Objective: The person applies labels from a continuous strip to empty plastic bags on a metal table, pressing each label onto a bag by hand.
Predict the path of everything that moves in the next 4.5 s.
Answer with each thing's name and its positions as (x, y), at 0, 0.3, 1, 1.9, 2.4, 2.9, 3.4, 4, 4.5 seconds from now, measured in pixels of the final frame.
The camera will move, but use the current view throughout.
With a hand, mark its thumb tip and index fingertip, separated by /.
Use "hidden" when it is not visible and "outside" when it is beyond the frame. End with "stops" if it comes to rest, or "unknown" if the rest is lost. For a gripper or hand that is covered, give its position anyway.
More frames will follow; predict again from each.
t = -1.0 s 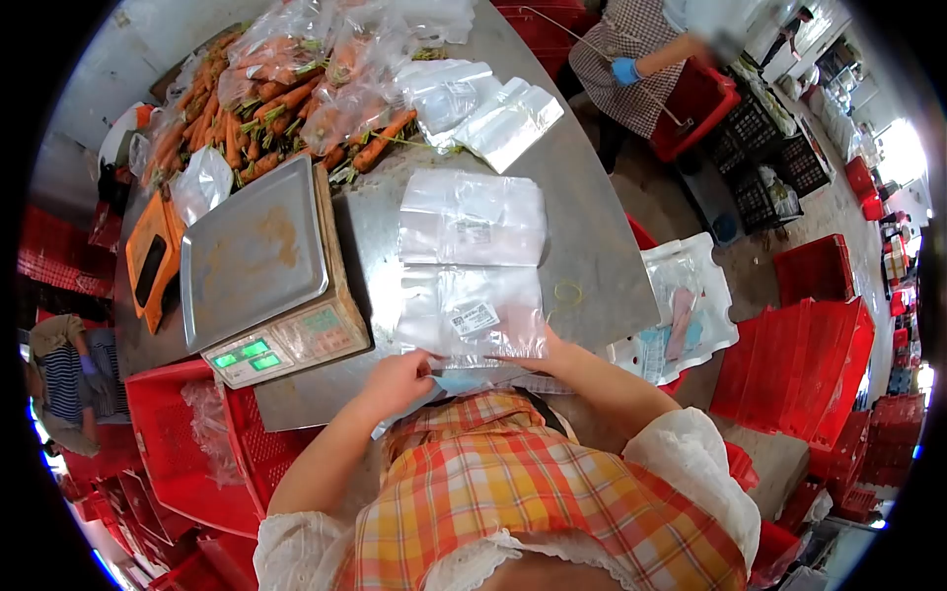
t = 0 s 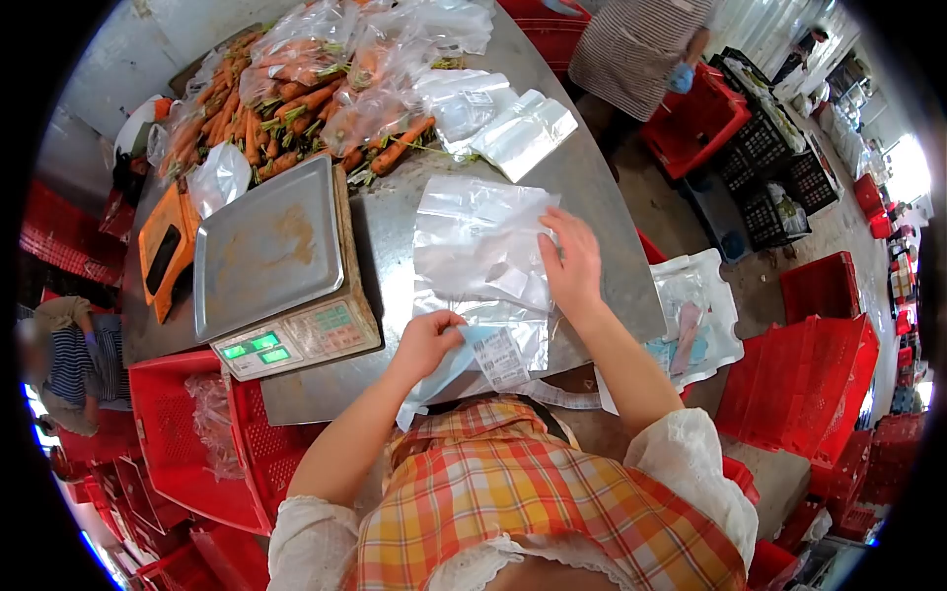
label strip with blue backing: (485, 349) (481, 336) (481, 385) (474, 397) (491, 374) (480, 338) (475, 399) (471, 341) (471, 344)
clear plastic bag: (481, 334) (481, 334) (481, 334) (481, 334) (482, 310) (496, 267) (496, 267) hidden hidden
left hand: (459, 336)/(462, 327) (461, 324)/(455, 331) (450, 391)/(447, 381) (444, 410)/(433, 405) (473, 371)/(476, 362) (460, 322)/(448, 333) (447, 395)/(444, 386) (451, 327)/(439, 334) (453, 333)/(439, 337)
right hand: (537, 243)/(538, 231) (504, 337)/(494, 321) (497, 336)/(495, 328) (493, 351)/(485, 335) (504, 300)/(504, 306) (500, 331)/(489, 319) (497, 348)/(493, 338) (498, 336)/(484, 323) (505, 338)/(488, 325)

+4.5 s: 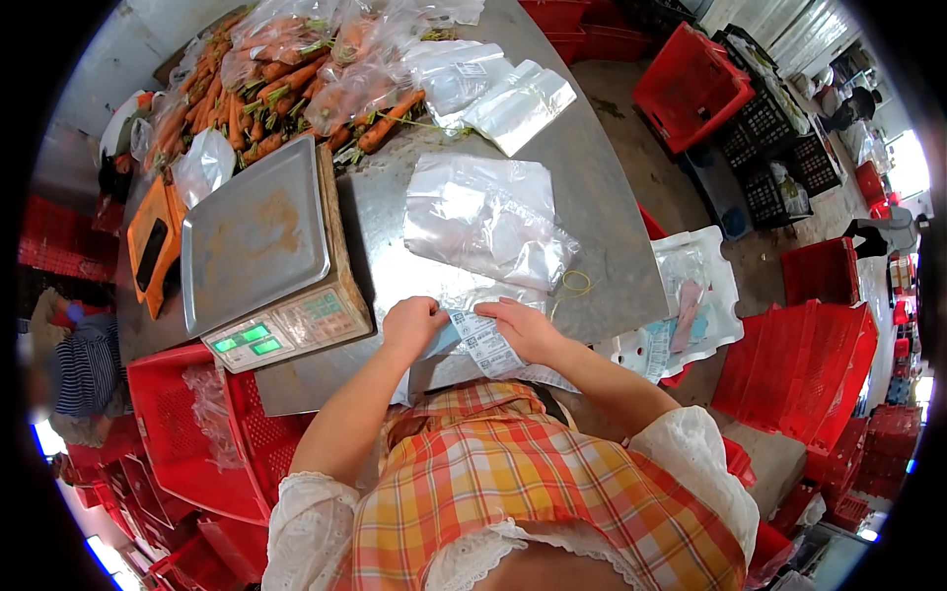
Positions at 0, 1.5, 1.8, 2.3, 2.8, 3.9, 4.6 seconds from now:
label strip with blue backing: (466, 328) (489, 350) (480, 319) (492, 396) (479, 325) (483, 387) (486, 393)
clear plastic bag: (476, 300) (489, 233) (486, 223) (486, 223) hidden hidden hidden
left hand: (447, 317)/(434, 320) (465, 338)/(467, 336) (453, 306)/(451, 312) (456, 401)/(445, 392) (452, 315)/(443, 317) (431, 408)/(431, 400) (426, 415)/(428, 407)
right hand: (501, 322)/(483, 308) (525, 269)/(520, 250) (523, 256)/(513, 241) (497, 335)/(489, 321) (531, 261)/(523, 242) (594, 169)/(590, 163) (512, 201)/(539, 162)

